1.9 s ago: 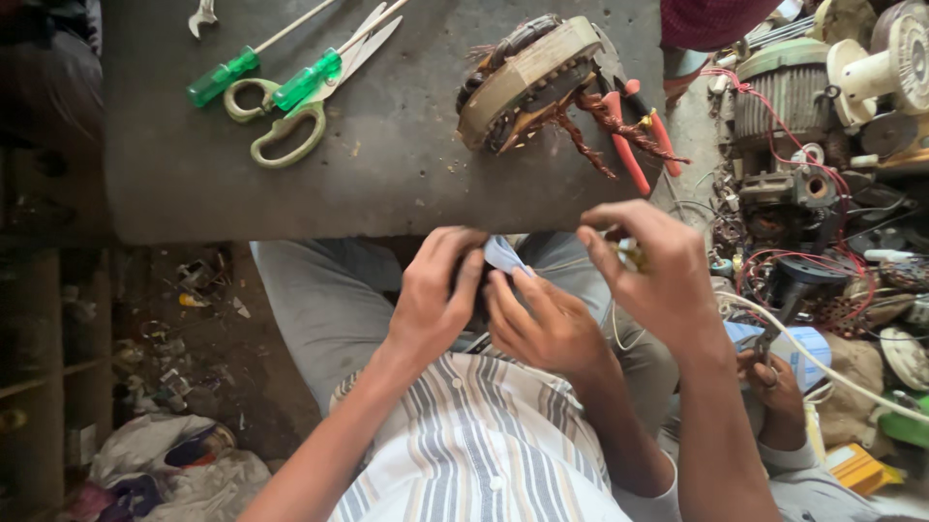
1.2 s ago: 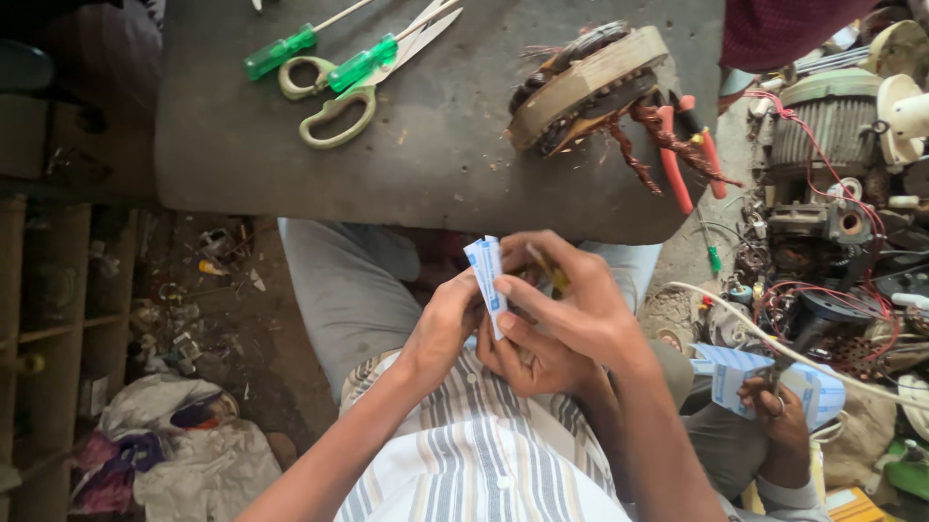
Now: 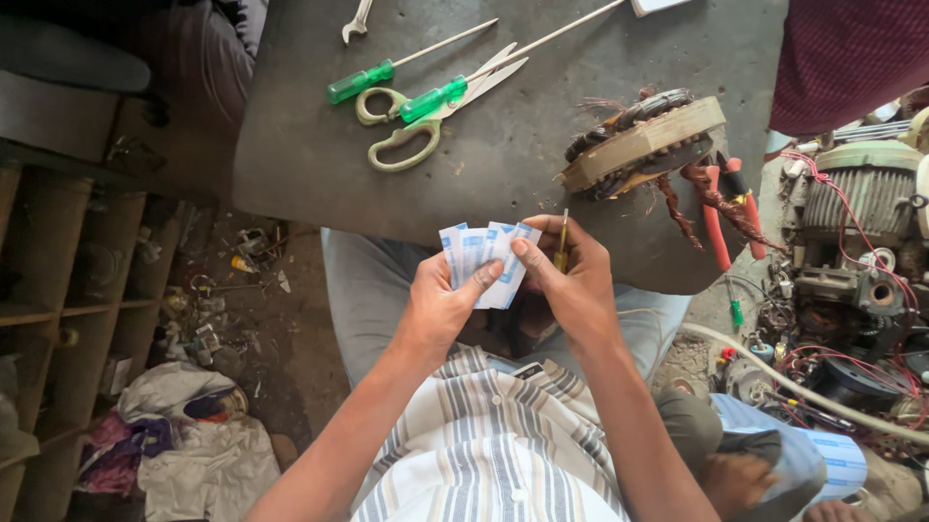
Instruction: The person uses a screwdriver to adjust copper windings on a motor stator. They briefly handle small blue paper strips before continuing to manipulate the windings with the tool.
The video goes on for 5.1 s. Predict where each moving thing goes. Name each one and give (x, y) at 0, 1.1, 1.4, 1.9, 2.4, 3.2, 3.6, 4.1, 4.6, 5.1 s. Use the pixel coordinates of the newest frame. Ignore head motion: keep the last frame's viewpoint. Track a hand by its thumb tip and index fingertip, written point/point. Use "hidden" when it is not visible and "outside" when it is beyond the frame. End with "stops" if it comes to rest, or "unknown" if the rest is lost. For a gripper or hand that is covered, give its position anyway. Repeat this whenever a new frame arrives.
bunch of blue and white paper strips: (488, 261) (500, 273) (497, 279) (494, 277) (488, 273) (483, 298) (491, 301) (500, 292) (483, 278) (505, 273)
small yellow screwdriver: (562, 246) (571, 250) (560, 257) (551, 254) (535, 269) hidden hidden hidden (553, 273) (554, 277)
left hand: (500, 267)/(507, 258) (498, 271)/(514, 268) (504, 277)/(510, 257) (482, 258)/(511, 272) (476, 246)/(514, 270) (470, 261)/(509, 275) (479, 252)/(505, 294) (481, 266)/(526, 276) (490, 295)/(505, 250) (505, 303)/(499, 237)
right hand: (518, 244)/(524, 228) (528, 252)/(528, 230) (519, 258)/(519, 247) (508, 255)/(507, 244) (492, 256)/(496, 232) (485, 355)/(483, 238) (502, 353)/(486, 243) (505, 344)/(497, 237) (494, 302)/(518, 225) (497, 275)/(506, 246)

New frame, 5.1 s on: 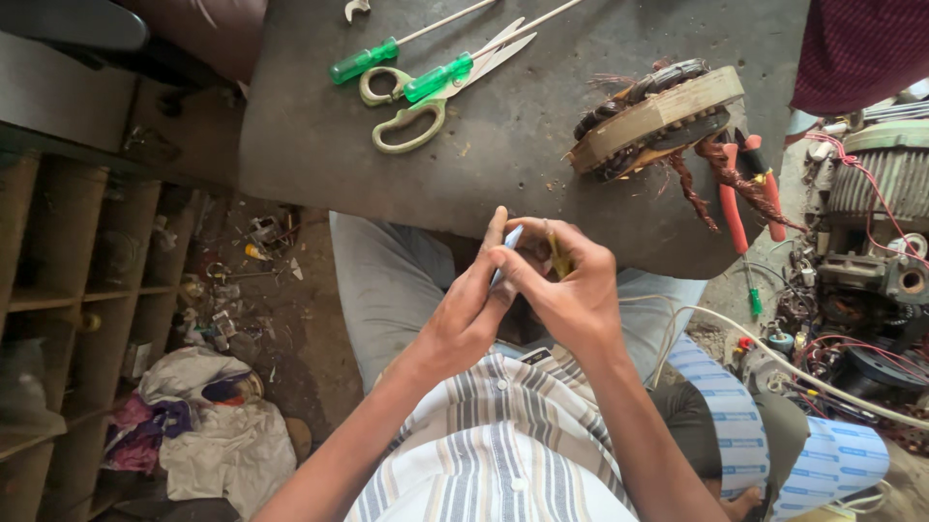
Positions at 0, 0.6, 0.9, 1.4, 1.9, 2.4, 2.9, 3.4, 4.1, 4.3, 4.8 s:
bunch of blue and white paper strips: (507, 251) (513, 254) (517, 269) (511, 268) (523, 252) (518, 248) (474, 164) outside outside outside outside
small yellow screwdriver: (557, 255) (584, 241) (565, 257) (579, 250) (589, 237) (579, 242) (574, 231) (590, 302) (640, 272) (688, 244) (747, 225)
left hand: (507, 283)/(501, 215) (506, 266)/(514, 270) (489, 278)/(504, 304) (507, 315)/(505, 243) (523, 299)/(530, 240) (509, 276)/(504, 283) (458, 210)/(449, 192) outside outside (491, 76)/(513, 12) (664, 204)/(669, 194)
right hand: (498, 253)/(508, 224) (537, 238)/(532, 230) (532, 282)/(514, 248) (546, 271)/(529, 240) (545, 240)/(536, 220) (532, 232)/(529, 237) (521, 223)/(521, 212) (548, 286)/(550, 279) (627, 268)/(639, 234) (666, 227)/(699, 193) (724, 204)/(746, 192)

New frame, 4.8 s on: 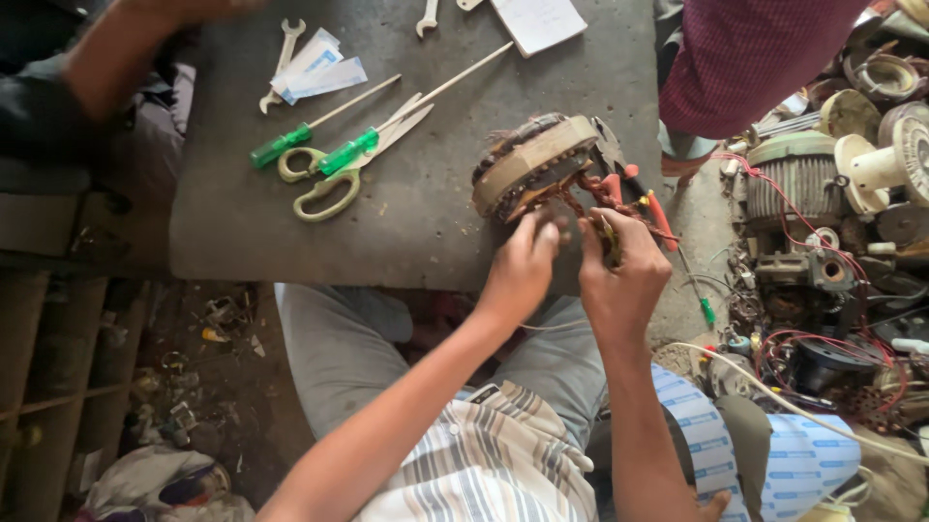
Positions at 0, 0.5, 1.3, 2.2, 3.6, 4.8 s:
small yellow screwdriver: (608, 239) (594, 231) (589, 225) (628, 240) hidden hidden
left hand: (548, 231)/(555, 222) (552, 222)/(564, 209) (533, 226)/(544, 215) (562, 222)/(581, 218) (554, 226)/(570, 206) (569, 222)/(579, 237)
right hand: (587, 224)/(601, 211) (577, 226)/(588, 198) (584, 216)/(588, 209) (601, 219)/(604, 209) (580, 236)/(575, 220) (595, 259)/(580, 257)

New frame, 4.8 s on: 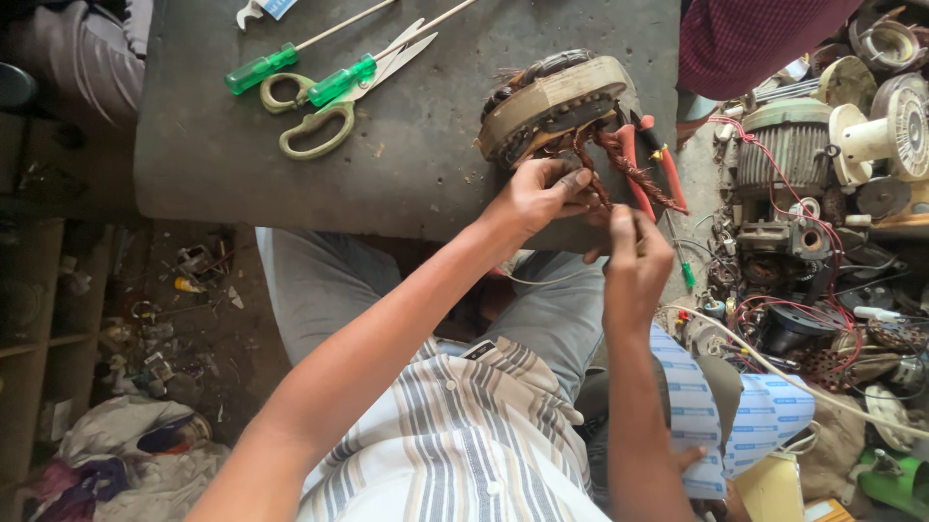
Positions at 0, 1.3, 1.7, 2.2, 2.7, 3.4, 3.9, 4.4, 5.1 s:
small yellow screwdriver: hidden (627, 211) (633, 222) (600, 215) (609, 209) (606, 220) (560, 204) (544, 187) (546, 185)
left hand: (589, 169)/(596, 186) (577, 175)/(579, 175) (582, 175)/(591, 180) (577, 170)/(598, 172) (572, 155)/(602, 155) (568, 191)/(564, 176) (521, 177)/(507, 91) (510, 181)/(494, 103) (509, 175)/(493, 91)
right hand: (619, 207)/(600, 206) (596, 173)/(592, 176) (604, 191)/(597, 179) (593, 186)/(596, 179) (586, 191)/(577, 210) (592, 206)/(613, 189) (550, 202)/(562, 178) (538, 198)/(548, 173) (541, 189)/(550, 166)

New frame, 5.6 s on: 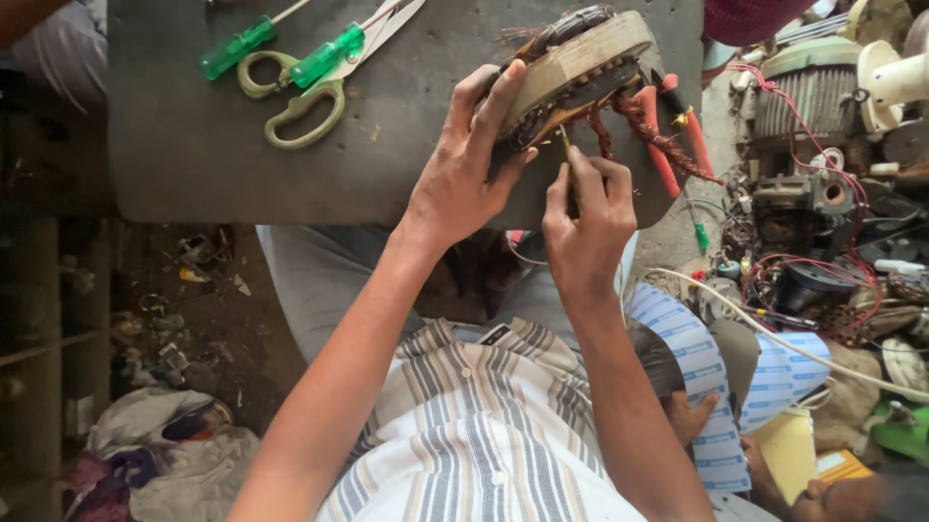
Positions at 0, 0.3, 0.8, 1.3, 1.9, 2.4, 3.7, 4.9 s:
small yellow screwdriver: (570, 162) (549, 157) (561, 163) (616, 179) (645, 176) (629, 149) (686, 183) (681, 229)
motor stator with copper windings: (575, 71) (548, 63) (574, 58) (621, 98) (625, 85) (605, 86) (590, 104) (587, 88)
left hand: (530, 155)/(515, 65) (509, 149)/(492, 58) (521, 141)/(504, 47) (577, 170)/(565, 91) (579, 167)/(564, 76) (562, 164)/(541, 75) (595, 235)/(590, 191) (622, 179)/(622, 159)
right hand: (564, 171)/(574, 145) (543, 160)/(552, 134) (551, 171)/(567, 145) (608, 189)/(620, 160) (637, 185)/(658, 150) (622, 144)/(626, 141) (645, 173)/(661, 169) (634, 212)/(671, 186)

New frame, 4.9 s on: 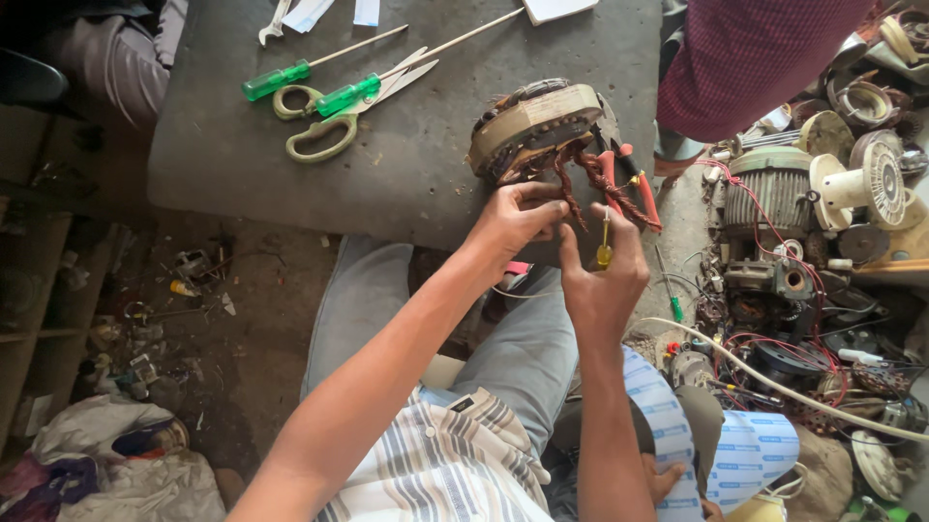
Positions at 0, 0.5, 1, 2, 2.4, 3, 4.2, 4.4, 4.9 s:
small yellow screwdriver: (604, 244) (574, 222) (609, 215) (539, 210) (532, 203) (534, 203) (569, 205) (585, 211) (613, 212)
left hand: (562, 205)/(567, 193) (538, 190)/(545, 169) (557, 205)/(558, 195) (507, 191)/(485, 137) (511, 178)/(490, 118) (508, 180)/(488, 117) (509, 187)/(487, 123) (518, 209)/(502, 171) (548, 192)/(569, 189)
right hand: (567, 228)/(595, 206) (560, 213)/(569, 193) (576, 203)/(571, 199) (530, 212)/(535, 184) (524, 207)/(529, 177) (525, 206)/(534, 177) (552, 189)/(567, 188) (570, 196)/(584, 193) (584, 197)/(581, 196)

